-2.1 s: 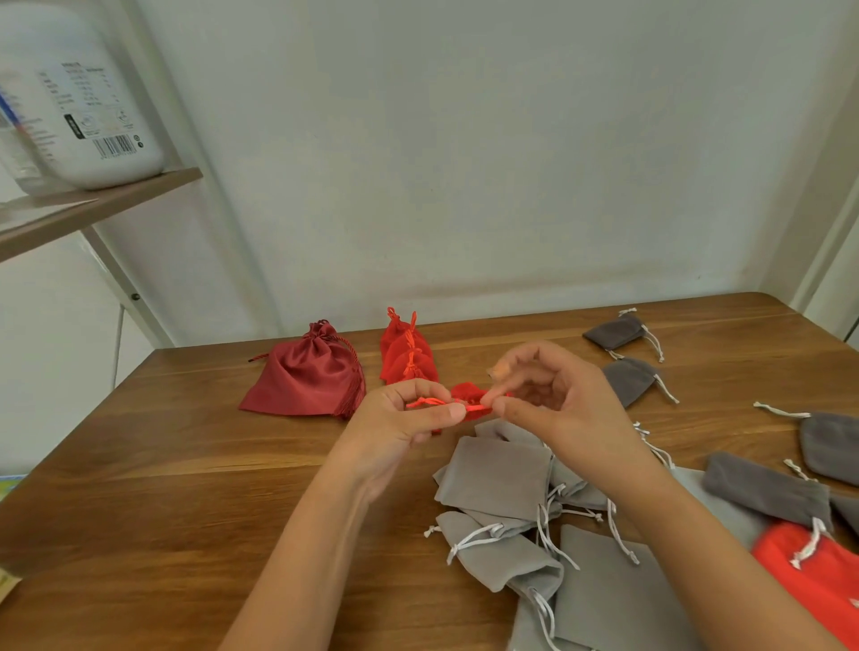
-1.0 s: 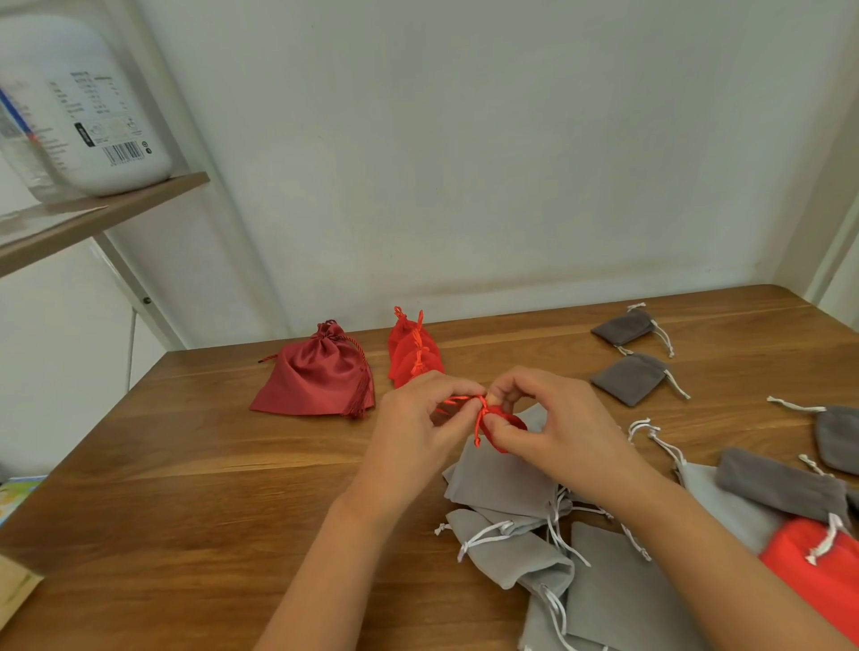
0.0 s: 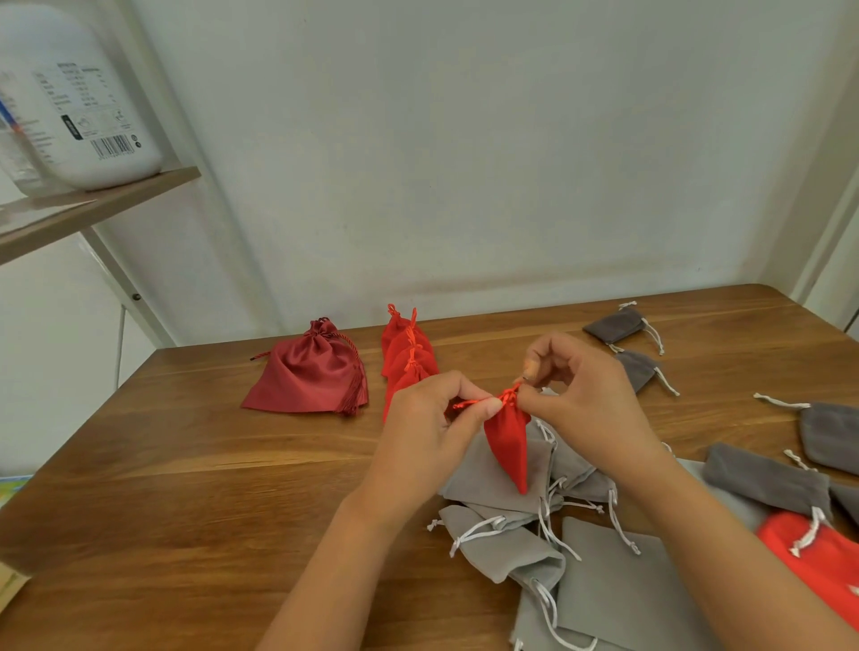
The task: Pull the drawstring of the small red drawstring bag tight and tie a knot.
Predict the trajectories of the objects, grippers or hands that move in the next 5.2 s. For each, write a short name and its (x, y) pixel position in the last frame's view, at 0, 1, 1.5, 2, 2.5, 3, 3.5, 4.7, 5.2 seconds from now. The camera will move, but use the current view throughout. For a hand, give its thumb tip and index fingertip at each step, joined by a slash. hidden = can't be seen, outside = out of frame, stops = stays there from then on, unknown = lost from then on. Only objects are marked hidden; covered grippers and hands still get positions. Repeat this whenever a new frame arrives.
small red drawstring bag: (509, 436) (474, 430) (497, 422) (523, 427) (514, 426) (490, 445) (466, 462) (487, 473) (483, 477)
left hand: (492, 401)/(494, 407) (464, 376)/(471, 380) (484, 378)/(486, 388) (498, 390)/(502, 401) (483, 380)/(484, 399) (470, 395)/(486, 382) (451, 374)/(465, 385) (467, 419)/(461, 424) (477, 414)/(495, 440)
right hand: (522, 393)/(524, 378) (494, 404)/(488, 392) (507, 381)/(506, 377) (515, 379)/(512, 380) (512, 375)/(510, 375) (490, 393)/(485, 387) (480, 411)/(480, 412) (474, 414)/(470, 407) (470, 421)/(472, 416)

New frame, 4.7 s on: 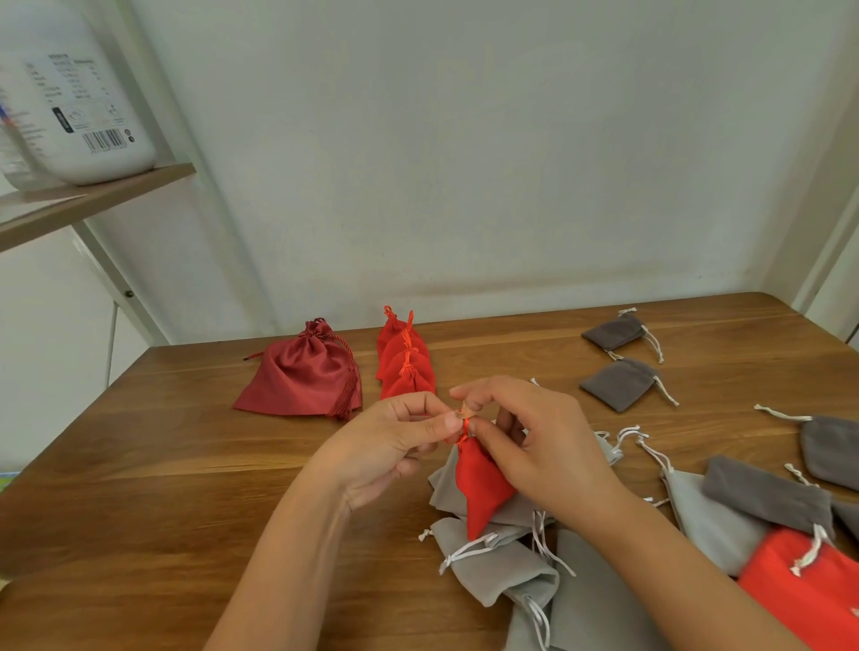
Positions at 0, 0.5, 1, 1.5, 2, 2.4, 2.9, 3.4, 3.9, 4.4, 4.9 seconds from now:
small red drawstring bag: (481, 483) (476, 488) (470, 476) (489, 491) (491, 485) (508, 481) (466, 398) (482, 400) (509, 436) (528, 454) (516, 476)
left hand: (461, 426)/(455, 432) (471, 423)/(490, 449) (463, 423)/(477, 434) (481, 465)/(465, 465) (481, 438)/(470, 456) (481, 418)/(484, 439) (470, 407)/(468, 428) (469, 415)/(461, 426) (480, 427)/(485, 429) (484, 420)/(485, 424) (481, 432)/(472, 432)
right hand: (468, 422)/(465, 415) (464, 429)/(466, 424) (472, 420)/(472, 417) (463, 440)/(459, 437) (471, 433)/(456, 415) (470, 441)/(471, 418) (471, 412)/(478, 415) (473, 418)/(471, 419) (483, 418)/(477, 405) (480, 427)/(490, 426) (478, 413)/(494, 435)

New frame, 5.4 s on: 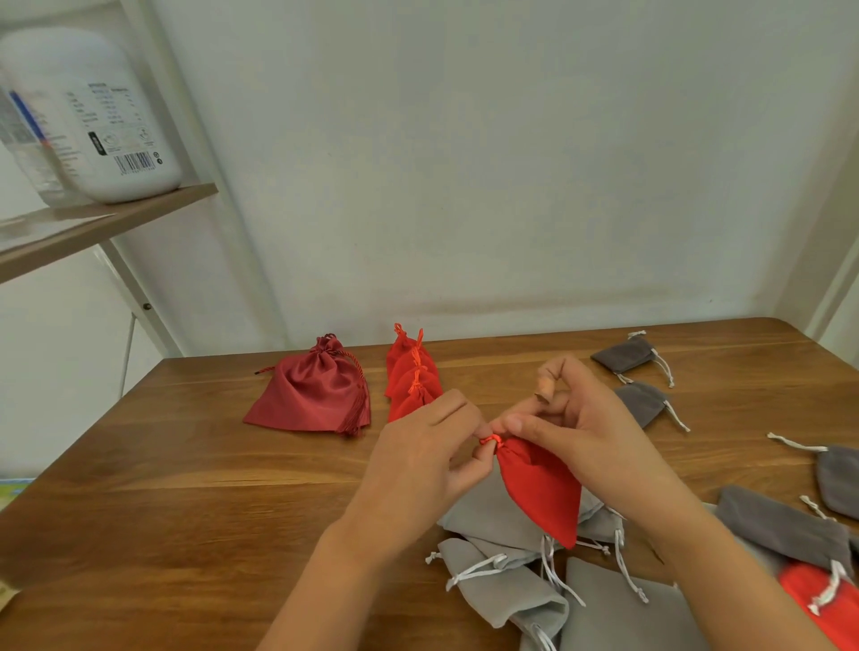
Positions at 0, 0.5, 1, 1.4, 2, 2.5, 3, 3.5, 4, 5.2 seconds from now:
small red drawstring bag: (541, 489) (529, 525) (522, 527) (523, 526) (501, 455) (503, 461) (519, 450) (521, 454) (417, 450) (405, 459)
left hand: (488, 432)/(479, 441) (513, 447)/(512, 436) (509, 448)/(496, 441) (517, 441)/(514, 447) (501, 420)/(497, 424) (479, 419)/(486, 435) (508, 413)/(506, 411) (511, 413)/(504, 414) (407, 419)/(411, 409) (648, 648)/(639, 508)
right hand: (508, 423)/(539, 402) (522, 457)/(554, 419) (514, 459)/(537, 429) (523, 457)/(550, 438) (515, 426)/(539, 430) (511, 430)/(529, 435) (513, 411)/(551, 417) (515, 408)/(550, 428) (450, 493)/(460, 457) (848, 613)/(758, 558)

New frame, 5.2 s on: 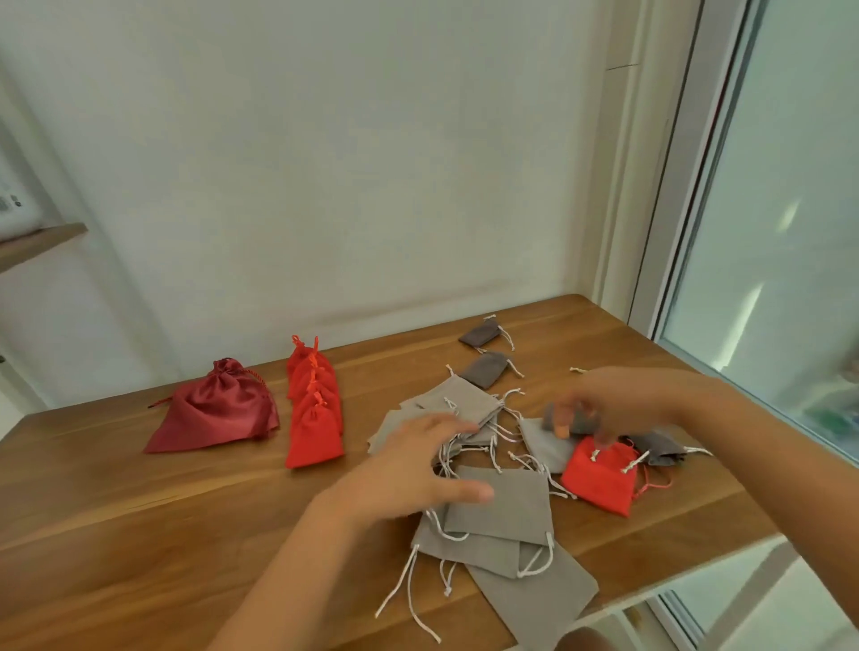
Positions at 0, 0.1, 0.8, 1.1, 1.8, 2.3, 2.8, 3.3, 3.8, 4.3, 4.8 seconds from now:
small bright red drawstring bag: (600, 474) (599, 476) (558, 372) (442, 371) (378, 408) (388, 407) (392, 398) (416, 380) (405, 368) (407, 427) (399, 435)
left hand: (491, 500)/(484, 423) (506, 550)/(494, 436) (509, 447)/(493, 412) (441, 392)/(443, 391) (363, 407)/(365, 420) (353, 399)/(353, 420) (343, 399)/(320, 450) (320, 390)/(333, 405) (290, 387)/(301, 392) (354, 406)/(356, 389) (370, 408)/(373, 413)
right hand: (596, 449)/(553, 434) (618, 490)/(565, 456) (532, 383)/(536, 371) (423, 357)/(443, 365) (412, 394)/(396, 393) (437, 367)/(430, 355) (450, 357)/(447, 366) (485, 330)/(480, 343) (485, 323)/(480, 331) (411, 389)/(392, 374) (386, 399)/(382, 391)

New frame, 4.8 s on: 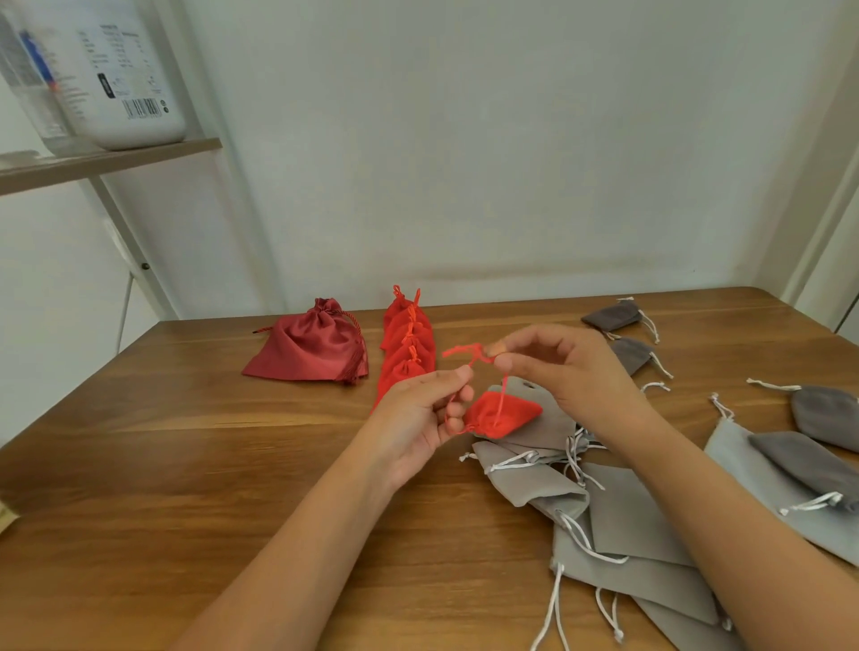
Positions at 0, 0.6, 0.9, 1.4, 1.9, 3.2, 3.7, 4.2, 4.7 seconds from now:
small bright red drawstring bag: (501, 415) (491, 404) (495, 427) (493, 427) (493, 414) (492, 413) (480, 428) (505, 405) (505, 426)
left hand: (473, 374)/(476, 380) (452, 365)/(454, 377) (485, 380)/(497, 393) (504, 392)/(502, 409) (467, 370)/(481, 370) (462, 379)/(453, 369) (478, 374)/(468, 366) (467, 357)/(474, 349) (468, 358)/(479, 359)
right hand: (496, 366)/(493, 354) (514, 339)/(514, 333) (485, 370)/(489, 348) (486, 380)/(479, 364) (502, 362)/(489, 341) (483, 384)/(476, 387) (474, 393)/(461, 361) (508, 339)/(489, 363) (494, 367)/(485, 357)

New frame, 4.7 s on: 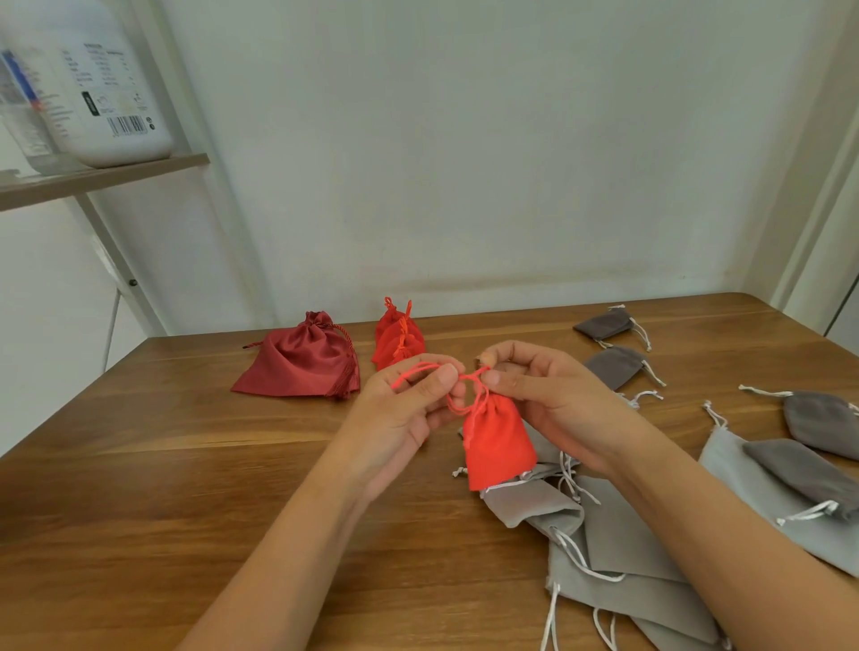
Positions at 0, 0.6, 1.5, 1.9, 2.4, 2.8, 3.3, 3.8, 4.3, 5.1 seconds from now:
small bright red drawstring bag: (497, 442) (487, 440) (483, 460) (471, 405) (482, 392) (468, 437) (485, 463) (488, 434) (475, 400) (477, 410)
left hand: (458, 373)/(469, 374) (464, 385)/(451, 380) (472, 379)/(471, 379) (412, 333)/(424, 343) (414, 347)/(410, 367) (474, 400)/(477, 442) (484, 407)/(502, 442) (465, 388)/(481, 421) (454, 386)/(471, 381) (444, 386)/(458, 373)
right hand: (485, 381)/(476, 371) (471, 378)/(470, 390) (469, 390)/(465, 383) (512, 339)/(512, 357) (550, 322)/(560, 334) (474, 369)/(455, 361) (486, 359)/(452, 341) (472, 386)/(464, 348) (509, 345)/(496, 326) (506, 351)/(502, 343)

